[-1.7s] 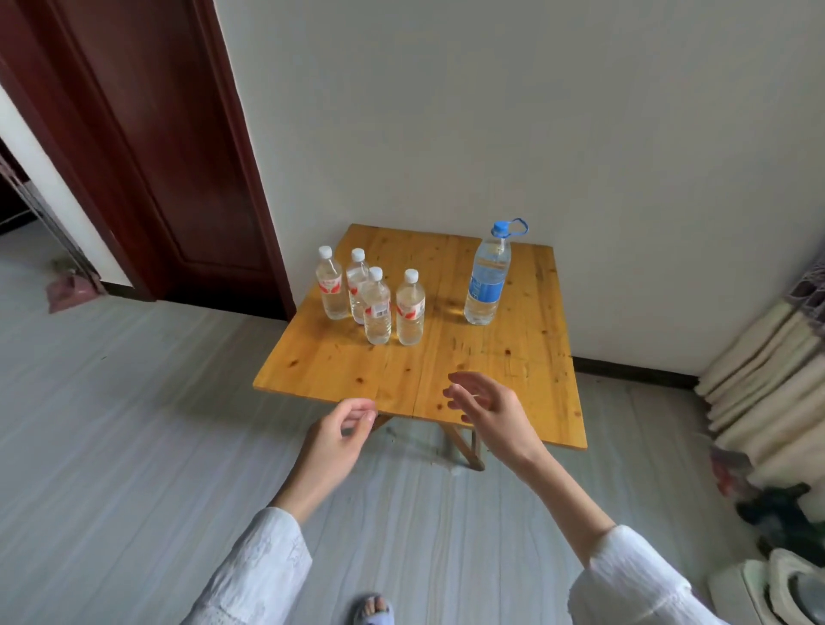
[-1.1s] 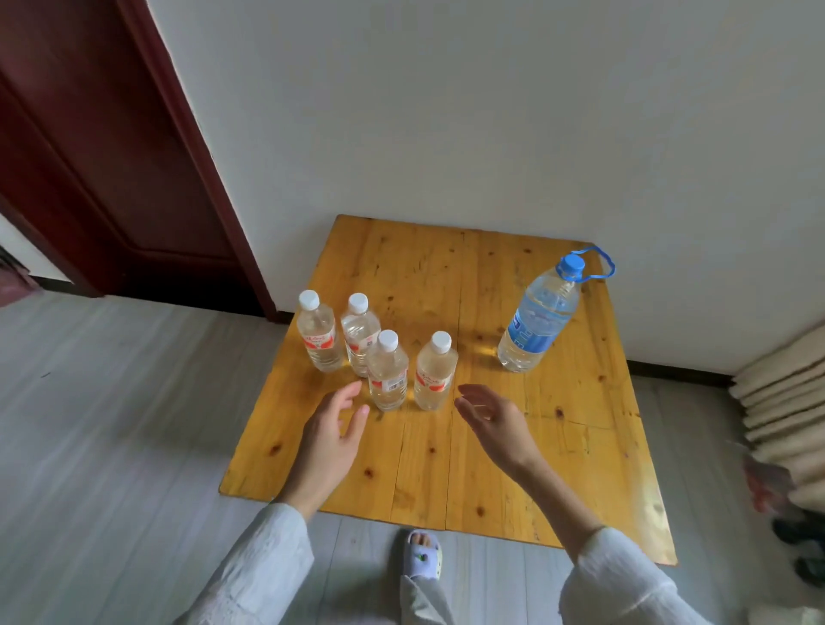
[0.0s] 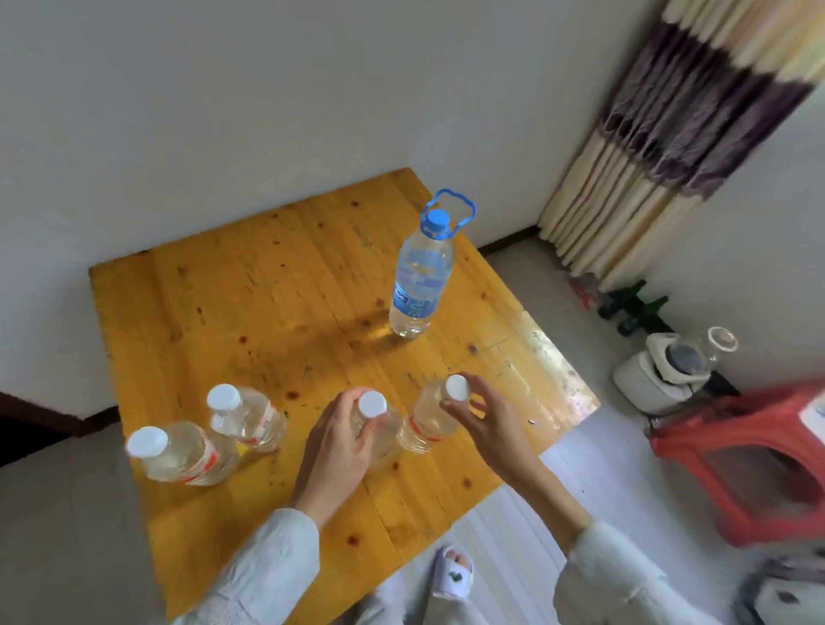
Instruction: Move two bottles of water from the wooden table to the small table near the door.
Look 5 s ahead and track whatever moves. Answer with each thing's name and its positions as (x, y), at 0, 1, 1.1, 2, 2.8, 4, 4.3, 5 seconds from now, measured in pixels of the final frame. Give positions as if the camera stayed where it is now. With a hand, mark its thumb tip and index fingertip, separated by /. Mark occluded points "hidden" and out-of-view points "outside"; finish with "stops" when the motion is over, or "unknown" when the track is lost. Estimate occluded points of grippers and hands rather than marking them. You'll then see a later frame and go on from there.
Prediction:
small white-capped water bottle: (375, 425) outside outside hidden hidden hidden hidden hidden
small white-capped water bottle: (432, 415) outside hidden hidden hidden hidden hidden hidden
left hand: (381, 412)/(372, 390) outside unknown

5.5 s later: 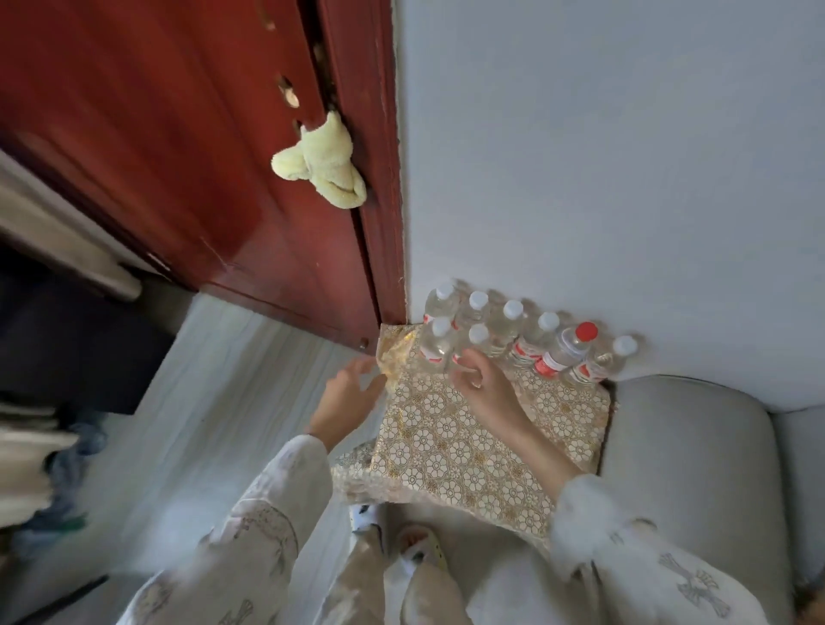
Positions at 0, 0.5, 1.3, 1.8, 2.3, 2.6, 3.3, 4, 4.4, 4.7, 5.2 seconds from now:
left hand: (385, 372)/(375, 354) outside unknown
right hand: (448, 367)/(453, 344) (108, 613)/(107, 570) unknown

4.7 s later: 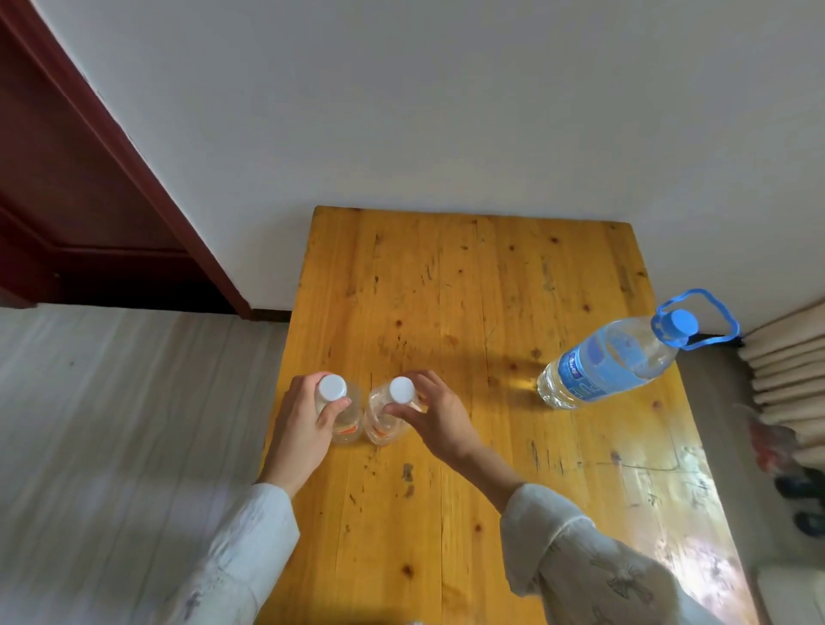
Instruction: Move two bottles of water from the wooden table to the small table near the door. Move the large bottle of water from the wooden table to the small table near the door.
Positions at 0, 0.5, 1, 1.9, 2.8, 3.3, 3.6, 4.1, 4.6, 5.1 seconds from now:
small white-capped water bottle: (340, 410) (548, 518) hidden hidden hidden hidden hidden hidden hidden hidden
small white-capped water bottle: (389, 410) (645, 591) hidden hidden hidden hidden hidden hidden hidden hidden
left hand: (344, 395)/(333, 372) (605, 529)/(604, 503) unknown
right hand: (382, 403)/(396, 378) outside/(714, 598) unknown

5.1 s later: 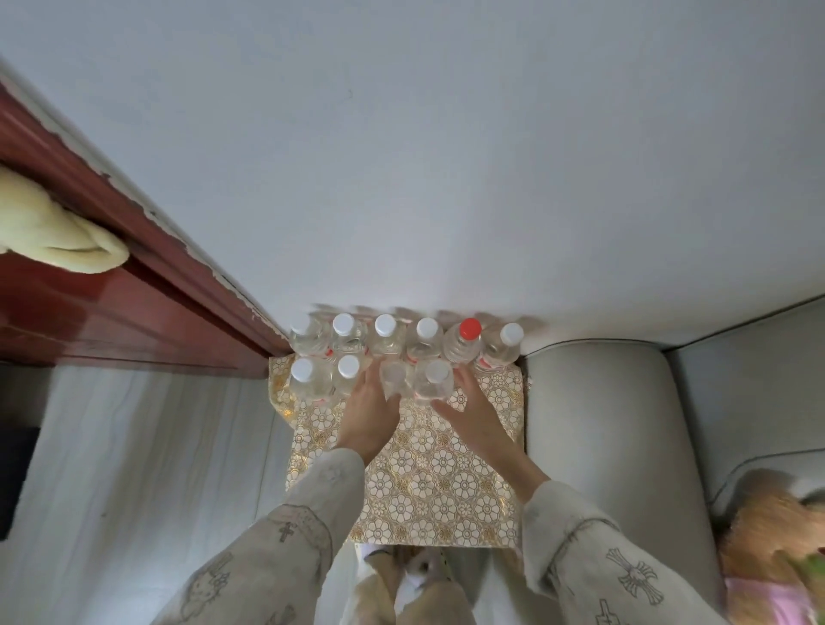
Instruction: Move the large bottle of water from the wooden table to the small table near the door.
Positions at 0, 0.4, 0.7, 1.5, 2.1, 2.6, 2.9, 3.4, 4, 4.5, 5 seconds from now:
left hand: (397, 391)/(378, 356) (307, 549)/(303, 527) outside unknown
right hand: (428, 397)/(450, 358) (369, 518)/(368, 494) outside unknown

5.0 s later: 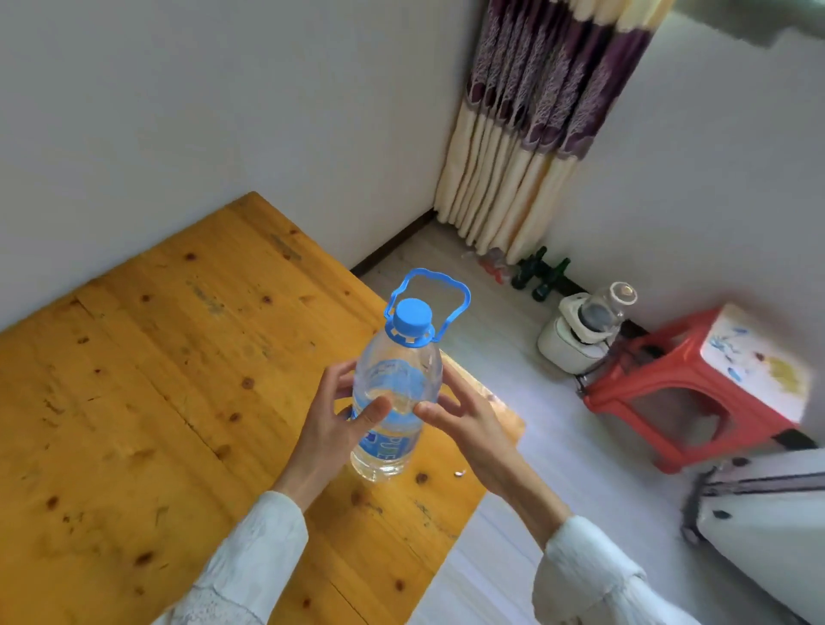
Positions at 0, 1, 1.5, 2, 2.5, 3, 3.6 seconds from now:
large blue-capped water bottle: (394, 396) outside hidden hidden hidden hidden hidden

